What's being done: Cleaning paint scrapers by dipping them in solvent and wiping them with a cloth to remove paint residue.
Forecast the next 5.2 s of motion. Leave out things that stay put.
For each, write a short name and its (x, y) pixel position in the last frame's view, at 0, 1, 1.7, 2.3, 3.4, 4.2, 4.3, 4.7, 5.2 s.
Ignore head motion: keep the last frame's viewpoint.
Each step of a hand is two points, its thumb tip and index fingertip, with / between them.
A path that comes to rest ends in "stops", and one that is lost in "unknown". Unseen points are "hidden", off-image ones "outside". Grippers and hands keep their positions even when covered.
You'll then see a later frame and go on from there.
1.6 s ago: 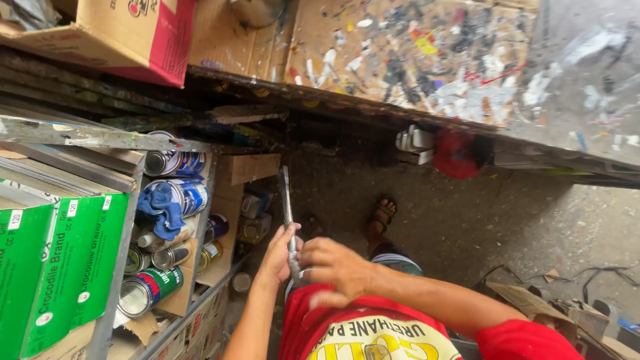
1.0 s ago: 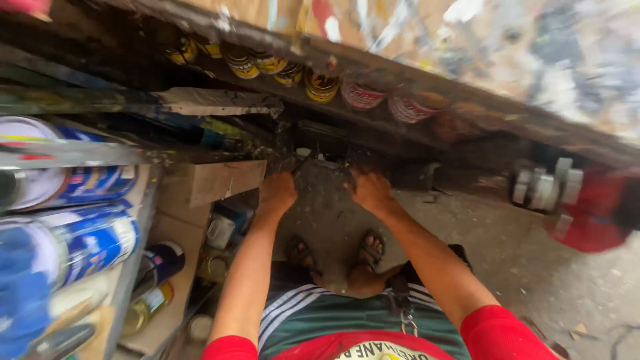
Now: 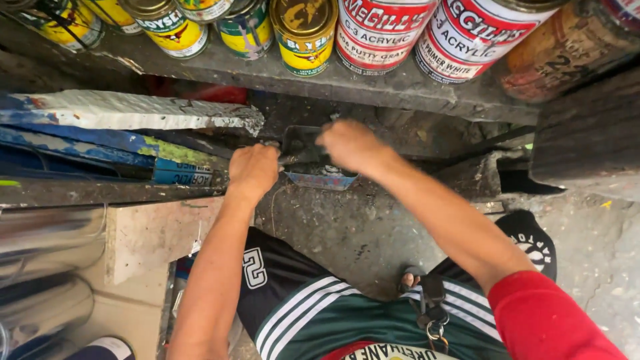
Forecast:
small dark cleaning brush: (315, 150) (308, 158) (330, 161) (321, 154) (336, 153) (325, 159) (329, 155) (324, 156) (312, 157)
left hand: (274, 166)/(275, 161) (276, 173)/(274, 176) (277, 177)/(273, 177) (267, 177)/(269, 174) (267, 187)/(264, 173) (268, 175)/(265, 167) (261, 174)/(258, 167) (281, 163)/(280, 153) (292, 151)/(282, 144)
right hand: (328, 150)/(327, 153) (321, 177)/(325, 178) (341, 170)/(346, 173) (338, 157)/(336, 154) (346, 149)/(343, 148) (337, 160)/(340, 161) (346, 160)/(350, 157) (337, 164)/(332, 157) (325, 167)/(322, 165)

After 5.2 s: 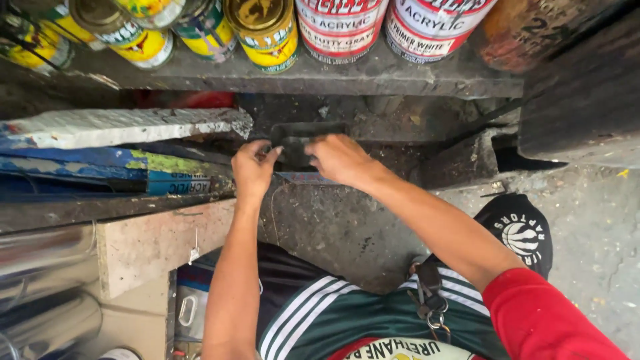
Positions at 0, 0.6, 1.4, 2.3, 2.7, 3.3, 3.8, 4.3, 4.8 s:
long metal paint scraper: (274, 152) (290, 144) (286, 149) (267, 157) (251, 159) (258, 159) (278, 147) (281, 148) (274, 154)
small dark cleaning brush: (299, 153) (319, 151) (311, 149) (311, 152) (298, 151) (324, 147) (312, 148) (299, 150) (318, 149)
left hand: (279, 150)/(269, 144) (292, 141)/(290, 139) (286, 147)/(279, 146) (250, 156)/(242, 149) (231, 161)/(225, 151) (231, 163)/(224, 153) (271, 144)/(265, 137) (278, 141)/(270, 139) (255, 153)/(249, 146)
right hand: (313, 162)/(310, 160) (335, 156)/(329, 150) (325, 158)/(319, 153) (327, 158)/(322, 154) (313, 157)/(310, 153) (337, 148)/(334, 146) (328, 158)/(323, 152) (316, 161)/(312, 155) (332, 159)/(330, 156)

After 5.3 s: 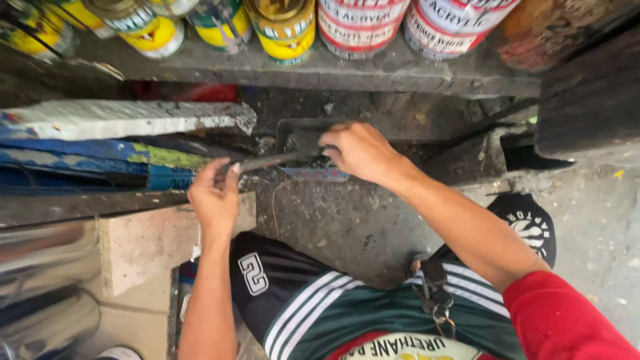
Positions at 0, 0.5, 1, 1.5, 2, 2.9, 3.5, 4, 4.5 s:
long metal paint scraper: (264, 162) (262, 166) (260, 176) (260, 172) (301, 143) (297, 141) (300, 139) (298, 139) (293, 137)
small dark cleaning brush: (313, 146) (326, 145) (326, 148) (330, 142) (331, 143) (321, 147) stops
left hand: (235, 167)/(228, 160) (231, 174)/(223, 166) (228, 193)/(218, 189) (228, 191)/(218, 184) (305, 141)/(302, 137) (293, 137)/(290, 137) (298, 137)/(292, 141) (297, 137)/(287, 143) (297, 135)/(285, 143)
right hand: (327, 152)/(323, 147) (342, 150)/(338, 146) (347, 159)/(339, 154) (346, 147)/(341, 144) (344, 153)/(338, 144) (333, 158)/(329, 148) (336, 159)/(330, 149) (336, 152)/(330, 143) (334, 158)/(328, 149)

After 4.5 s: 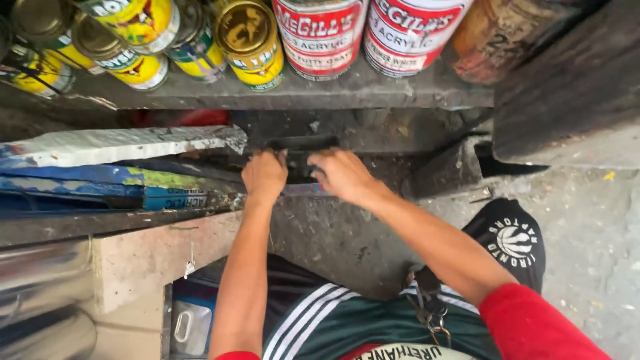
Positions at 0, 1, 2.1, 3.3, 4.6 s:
small dark cleaning brush: (304, 166) (314, 155) (313, 155) (307, 164) (310, 163)
right hand: (317, 173)/(311, 164) (327, 158)/(325, 148) (326, 157)/(324, 148) (317, 168)/(314, 161) (319, 163)/(315, 154)

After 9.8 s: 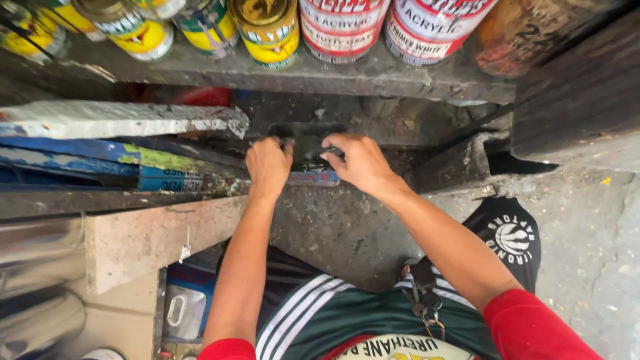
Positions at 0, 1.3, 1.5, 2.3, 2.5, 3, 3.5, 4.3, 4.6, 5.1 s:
long metal paint scraper: (283, 144) (277, 144) (277, 143) (285, 143) (284, 144) (251, 157) (255, 158) (263, 157) (263, 156) (269, 155)
small dark cleaning brush: (317, 153) (309, 152) (311, 153) (316, 156) (316, 155) (300, 150) (309, 150) (302, 153) (305, 150) (309, 148)
left hand: (288, 142)/(281, 149) (279, 149)/(269, 148) (281, 148)/(270, 149) (292, 149)/(277, 147) (290, 150)/(275, 149) (235, 156)/(227, 163) (239, 152)/(231, 163) (250, 151)/(242, 161) (250, 150)/(242, 161) (255, 148)/(247, 159)
right hand: (328, 156)/(324, 147) (319, 156)/(316, 147) (324, 158)/(320, 148) (328, 159)/(326, 153) (327, 158)/(322, 153) (315, 155)/(310, 151) (320, 153)/(318, 149) (311, 153)/(312, 151) (315, 149)/(314, 147) (318, 142)/(317, 137)

